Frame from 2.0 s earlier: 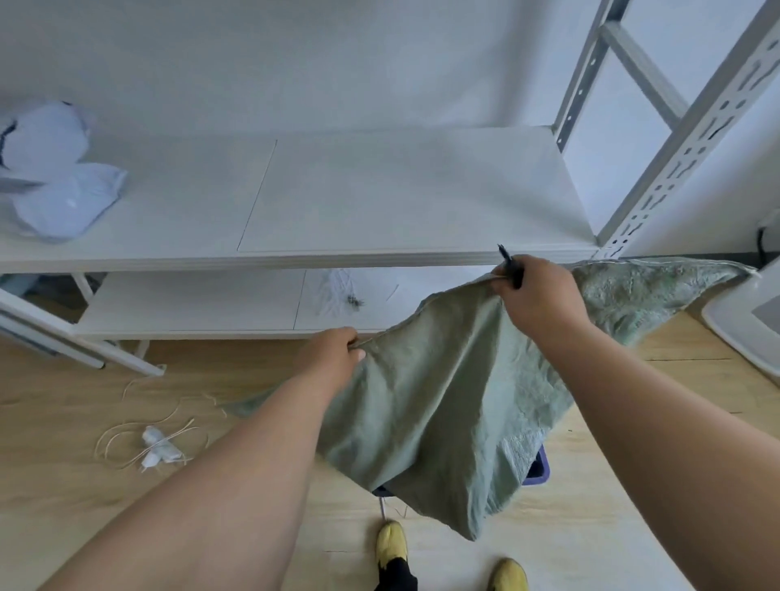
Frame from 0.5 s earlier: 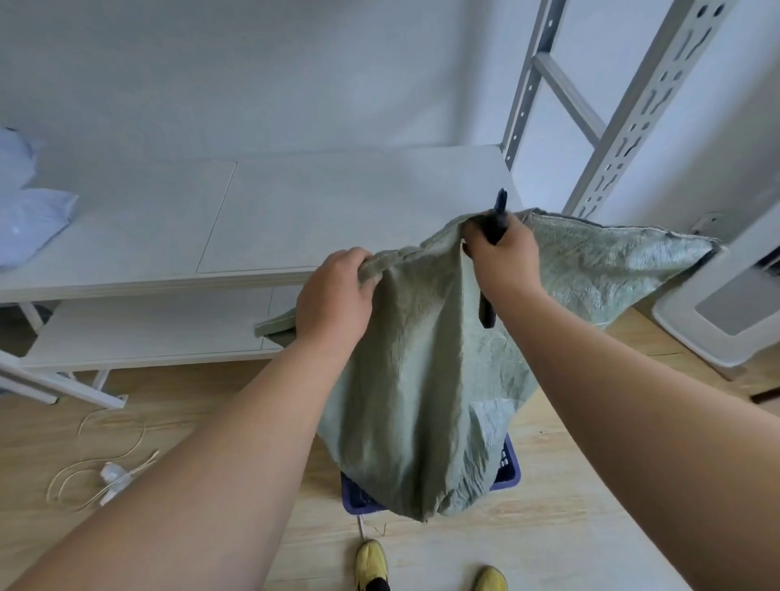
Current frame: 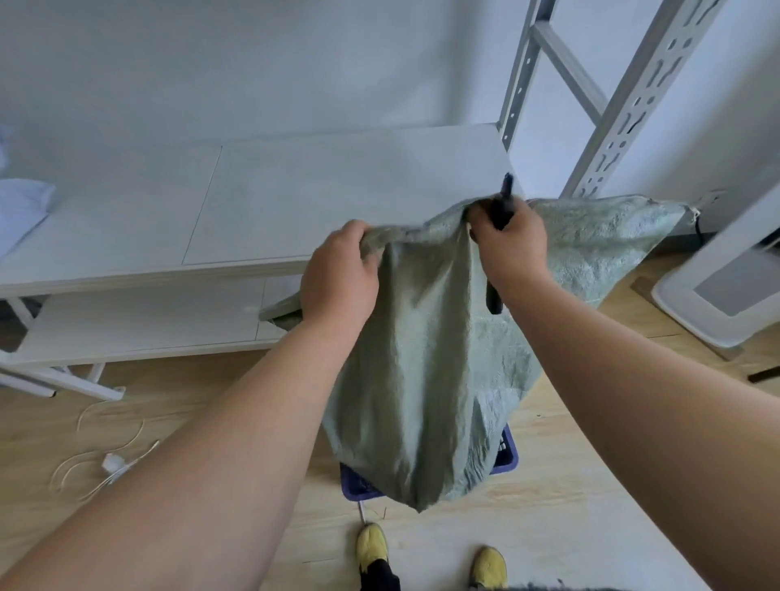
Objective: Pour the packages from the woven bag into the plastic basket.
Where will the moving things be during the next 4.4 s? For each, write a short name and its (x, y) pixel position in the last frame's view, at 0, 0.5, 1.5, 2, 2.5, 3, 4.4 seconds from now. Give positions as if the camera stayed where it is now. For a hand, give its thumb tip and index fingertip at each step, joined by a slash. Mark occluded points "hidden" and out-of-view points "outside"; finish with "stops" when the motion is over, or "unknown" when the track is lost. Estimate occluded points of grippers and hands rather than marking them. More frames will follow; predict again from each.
green woven sack: (427, 341) (425, 378) (434, 338) (438, 319) (435, 305) (440, 307) (428, 250)
black marker pen: (500, 241) (468, 302) (476, 306) (481, 285) (485, 252) (490, 247) (495, 261)
small cardboard box: hidden hidden hidden hidden hidden (399, 513) (444, 573)
left hand: (372, 245)/(371, 239) (418, 269)/(420, 236) (422, 245)/(416, 242) (430, 318)/(415, 301) (422, 277)/(423, 285) (439, 283)/(426, 283) (442, 218)/(424, 225)
right hand: (473, 208)/(473, 209) (426, 285)/(433, 284) (420, 289)/(442, 259) (451, 272)/(450, 261) (451, 234)/(451, 219) (459, 236)/(455, 222) (472, 221)/(475, 219)

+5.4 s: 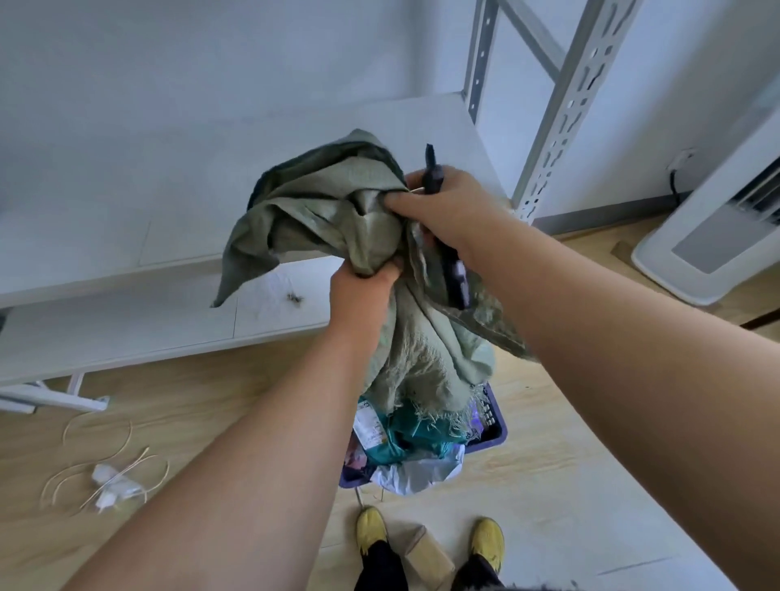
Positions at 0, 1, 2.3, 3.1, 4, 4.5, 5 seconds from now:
green woven sack: (396, 268) (385, 255) (361, 228) (377, 171) (347, 92) (335, 96) (287, 181)
black marker pen: (445, 228) (467, 313) (456, 289) (488, 249) (466, 110) (502, 266) (513, 255)
left hand: (403, 257)/(389, 254) (385, 264)/(376, 259) (356, 247)/(347, 240) (402, 185)/(361, 162) (373, 106)/(341, 87) (389, 126)/(339, 114) (426, 291)/(357, 229)
right hand: (386, 200)/(398, 199) (404, 235)/(415, 228) (366, 276)/(396, 223) (420, 186)/(418, 155) (374, 62)/(407, 19) (392, 261)/(449, 139) (419, 217)/(451, 159)

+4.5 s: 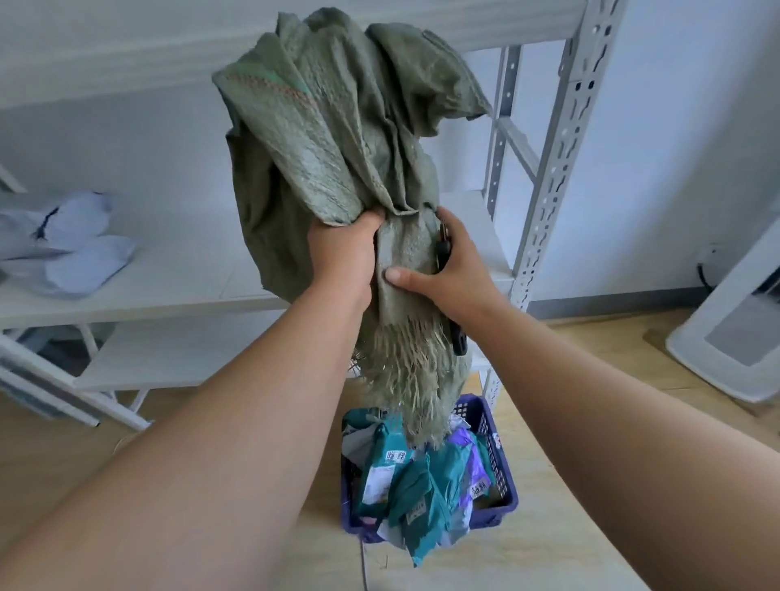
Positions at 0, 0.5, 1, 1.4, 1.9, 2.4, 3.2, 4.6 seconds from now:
green woven sack: (360, 189) (332, 220) (291, 198) (139, 236) outside outside (126, 491) (263, 572)
black marker pen: (451, 286) (442, 270) (401, 232) (287, 276) (83, 369) (109, 450) (315, 506) (425, 533)
left hand: (386, 204)/(363, 198) (396, 289)/(364, 257) (360, 244)/(333, 213) (175, 239)/(140, 210) outside outside (156, 530)/(142, 512) outside
right hand: (378, 271)/(426, 213) (390, 245)/(408, 219) (342, 209)/(358, 172) (202, 262)/(225, 223) outside (21, 453)/(27, 434) (273, 499)/(267, 490) (393, 522)/(386, 514)

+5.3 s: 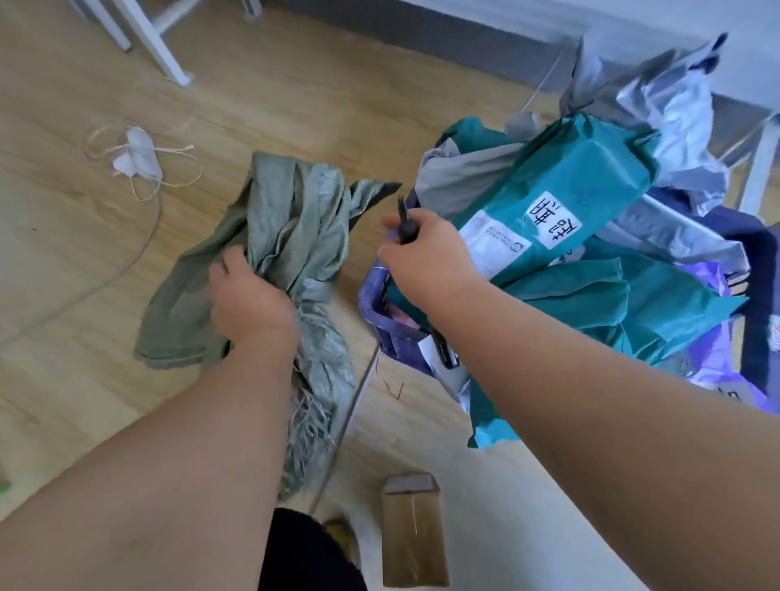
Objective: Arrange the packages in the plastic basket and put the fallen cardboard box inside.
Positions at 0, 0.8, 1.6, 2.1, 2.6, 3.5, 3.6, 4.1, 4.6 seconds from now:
green woven sack: (274, 286) (317, 296) stops
black marker pen: (424, 283) (774, 111) outside outside outside (667, 389) (668, 394) outside outside
teal package with barcode label: (548, 329) (548, 329) (548, 329) (548, 329) (548, 329) (536, 397) (543, 397) outside (758, 399)
crumpled pale gray package: (658, 116) (686, 121) (777, 207) outside (731, 286) (743, 267) stops
left hand: (258, 286)/(239, 256) (709, 100)/(699, 85) outside (750, 302)/(757, 294) (714, 351)/(715, 321) (569, 399)/(549, 280) (588, 375)/(565, 275) outside (738, 384)/outside
right hand: (393, 244)/(381, 220) (770, 151)/(753, 133) outside outside (740, 313)/(747, 302) (565, 315)/(599, 350) (568, 324)/(597, 356) outside outside

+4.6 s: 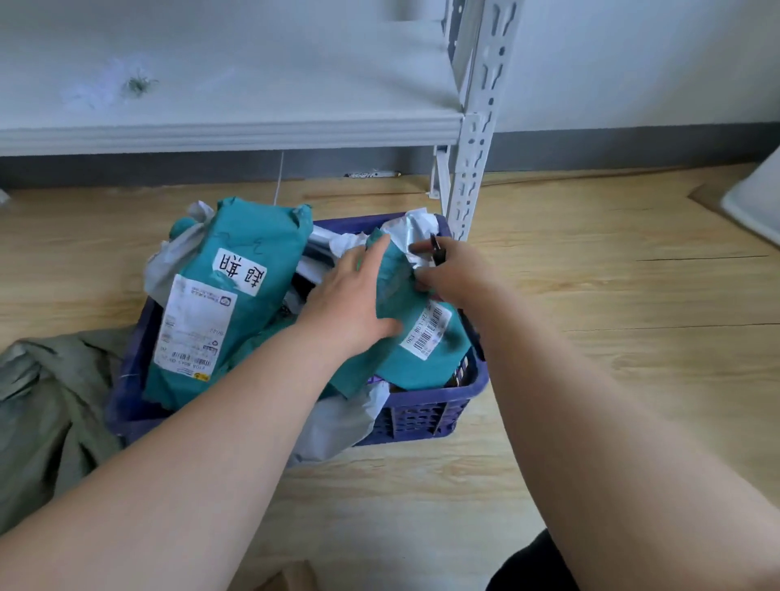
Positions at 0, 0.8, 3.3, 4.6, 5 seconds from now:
black marker pen: (453, 292) (394, 259) (295, 549) (247, 365) (267, 382)
small cardboard box: (290, 579) (290, 579) outside (147, 325) (171, 330)
long teal package with two white labels: (227, 299) (249, 256) (274, 291) stops
teal package with taped seam: (360, 363) (336, 333) (349, 302) stops
left hand: (404, 326)/(384, 230) (263, 253)/(219, 186) (222, 543)/(223, 569) (138, 338)/(60, 316) (198, 376)/(159, 333)
right hand: (424, 272)/(412, 253) (371, 275)/(406, 260) (247, 564)/(264, 587) (208, 309)/(216, 296) (192, 348)/(219, 338)

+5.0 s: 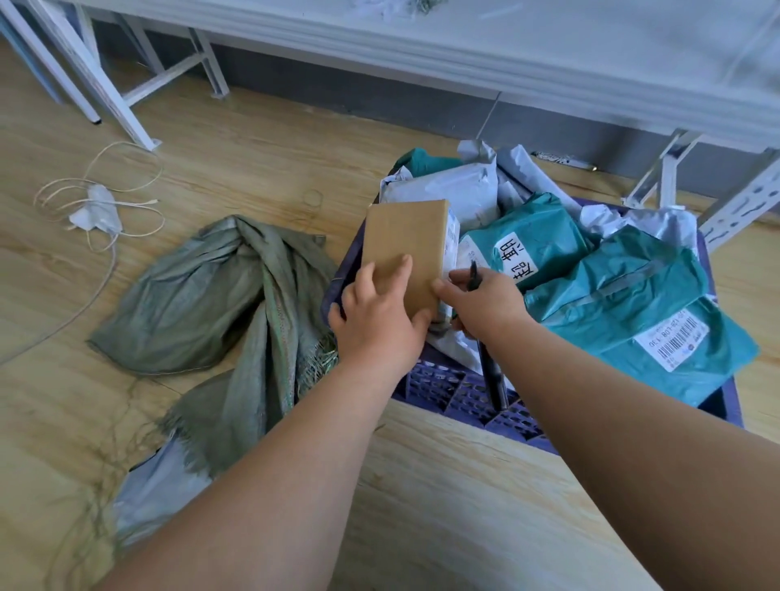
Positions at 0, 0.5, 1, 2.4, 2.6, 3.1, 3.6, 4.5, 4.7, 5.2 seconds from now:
green woven sack: (225, 323) (225, 323) (225, 323) (244, 328) (232, 341) (123, 156) hidden hidden hidden hidden
black marker pen: (486, 339) (460, 279) (416, 252) (337, 321) (346, 336) (353, 162) hidden hidden hidden hidden
small cardboard box: (409, 253) (396, 261) (380, 247) (380, 247) (380, 247) (380, 247) (380, 247) (380, 247) hidden hidden
large flat pale gray mailer: (158, 487) (158, 487) hidden (172, 481) (159, 498) (116, 373) hidden hidden hidden hidden
left hand: (429, 307)/(405, 252) (405, 308)/(402, 249) (411, 316)/(405, 301) (244, 348)/(245, 351) (184, 334)/(180, 335) outside unknown
right hand: (432, 278)/(446, 277) (427, 293)/(450, 267) (391, 195)/(403, 183) (298, 295)/(304, 314) (305, 313)/(303, 321) (202, 135)/(259, 138) unknown

